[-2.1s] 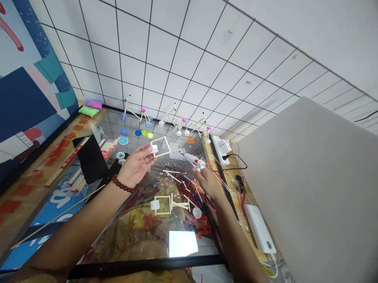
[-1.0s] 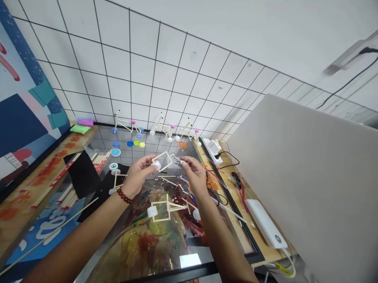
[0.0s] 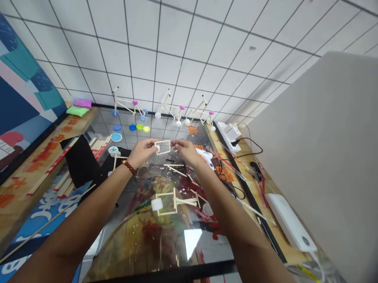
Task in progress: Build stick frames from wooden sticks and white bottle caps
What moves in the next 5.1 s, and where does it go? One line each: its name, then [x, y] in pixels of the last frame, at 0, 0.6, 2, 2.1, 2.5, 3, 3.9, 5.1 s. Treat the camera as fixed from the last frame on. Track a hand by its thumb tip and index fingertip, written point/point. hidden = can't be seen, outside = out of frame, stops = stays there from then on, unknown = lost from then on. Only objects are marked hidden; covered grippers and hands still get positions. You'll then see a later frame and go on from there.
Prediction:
square stick frame with white cap: [163, 147] [138, 187] [166, 149] [167, 150] [168, 152] [167, 154] [167, 153] [165, 144]
left hand: [159, 150]/[160, 145] [131, 194]/[134, 179] [167, 144]/[164, 145] [168, 144]/[165, 146] [170, 146]/[168, 148] [170, 148]/[168, 151] [170, 147]/[167, 149] [162, 139]/[159, 141]
right hand: [173, 145]/[170, 144] [201, 224]/[193, 218] [178, 144]/[177, 142] [176, 146]/[175, 143] [171, 149]/[172, 147] [171, 150]/[171, 149] [176, 146]/[173, 148] [169, 151]/[170, 148]

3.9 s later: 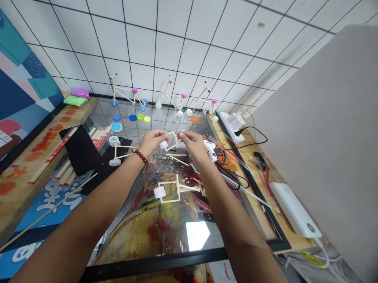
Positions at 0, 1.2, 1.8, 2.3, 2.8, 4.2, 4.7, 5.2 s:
square stick frame with white cap: [170, 141] [167, 132] [170, 135] [170, 138] [170, 139] [170, 140] [173, 134] [171, 133]
left hand: [172, 134]/[170, 137] [165, 127]/[161, 129] [161, 124]/[160, 123] [168, 131]/[171, 127] [168, 131]/[171, 132] [168, 125]/[165, 118] [169, 128]/[167, 133] [168, 129]/[166, 133]
right hand: [179, 134]/[176, 137] [172, 138]/[173, 136] [174, 136]/[175, 137] [173, 138]/[173, 139] [173, 138]/[174, 141] [174, 137]/[176, 141] [178, 134]/[179, 137] [177, 133]/[177, 135]

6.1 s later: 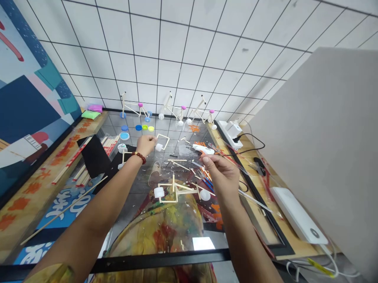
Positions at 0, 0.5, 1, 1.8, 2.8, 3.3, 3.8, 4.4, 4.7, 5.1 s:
square stick frame with white cap: [162, 142] [161, 144] [162, 145] [163, 144] [165, 136] [167, 133] [191, 134] [181, 144] [185, 148] [186, 151]
left hand: [156, 139]/[157, 142] [156, 140]/[157, 144] [157, 141]/[156, 142] [167, 150]/[162, 140] [162, 132]/[159, 129] [158, 130]/[160, 134] [185, 140]/[182, 139] [181, 135]/[180, 138] [187, 140]/[185, 146] [192, 145]/[188, 151]
right hand: [203, 159]/[202, 160] [199, 165]/[196, 167] [197, 165]/[194, 167] [200, 164]/[197, 165] [201, 163]/[198, 165] [204, 161]/[201, 162] [196, 143]/[195, 141] [185, 149]/[185, 147] [196, 146]/[194, 144] [192, 150]/[192, 149]

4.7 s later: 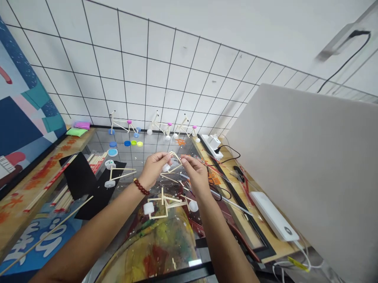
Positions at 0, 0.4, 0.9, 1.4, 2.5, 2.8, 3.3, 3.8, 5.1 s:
square stick frame with white cap: [172, 162] [173, 164] [173, 165] [173, 159] [171, 165] [171, 165] [198, 150] [196, 152] [107, 157]
left hand: [174, 155]/[173, 159] [178, 158]/[175, 164] [176, 157]/[175, 162] [172, 154]/[171, 156] [173, 161]/[176, 162] [175, 163]/[176, 155] [168, 153]/[164, 150] [168, 144]/[162, 150] [108, 165]/[100, 160]
right hand: [182, 160]/[180, 158] [179, 163]/[179, 162] [181, 161]/[180, 157] [176, 163]/[175, 163] [176, 165]/[173, 163] [177, 165]/[174, 163] [202, 151]/[201, 150] [196, 151]/[197, 152] [184, 176]/[185, 169]

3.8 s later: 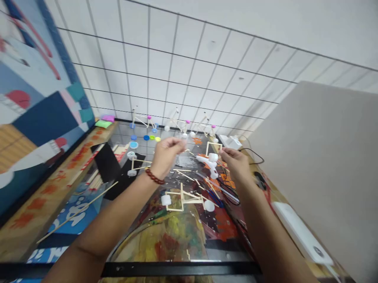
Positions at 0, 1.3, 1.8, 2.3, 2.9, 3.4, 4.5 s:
square stick frame with white cap: [214, 151] [131, 148] [105, 164] [104, 170] [105, 169] [97, 157] [80, 159]
curled black sheet: [106, 161] [106, 161] [106, 161] [106, 161] [106, 161] hidden [114, 155]
left hand: [190, 141]/[183, 146] [132, 155]/[124, 150] [105, 166]/[95, 159] [85, 159]/[71, 155] [104, 167]/[100, 157] [96, 156]/[85, 147] [78, 155]/[75, 148]
right hand: [215, 150]/[215, 151] [203, 173]/[203, 166] [201, 183]/[200, 178] [202, 184]/[201, 180] [203, 183]/[202, 179] [204, 185]/[202, 181] [131, 152]/[130, 155]

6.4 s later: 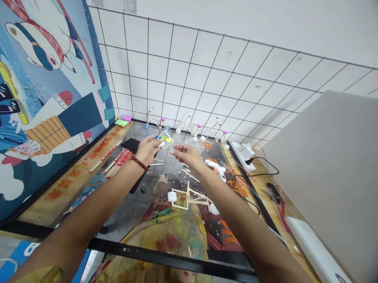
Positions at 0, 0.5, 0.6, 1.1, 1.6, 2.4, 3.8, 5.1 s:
square stick frame with white cap: [165, 140] [174, 139] [177, 141] [172, 141] [166, 142] stops
curled black sheet: [131, 145] [133, 143] [128, 141] [128, 155] stops
left hand: [164, 140]/[155, 136] [133, 130]/[128, 125] [124, 129]/[116, 121] [111, 131]/[106, 119] [167, 150]/[165, 144] [164, 146]/[158, 139] [151, 133]/[148, 126] outside
right hand: [169, 151]/[174, 149] [172, 142]/[176, 144] [176, 142]/[178, 143] [171, 146]/[173, 147] [167, 147]/[169, 147] [173, 142]/[176, 146] [196, 135]/[194, 140] outside

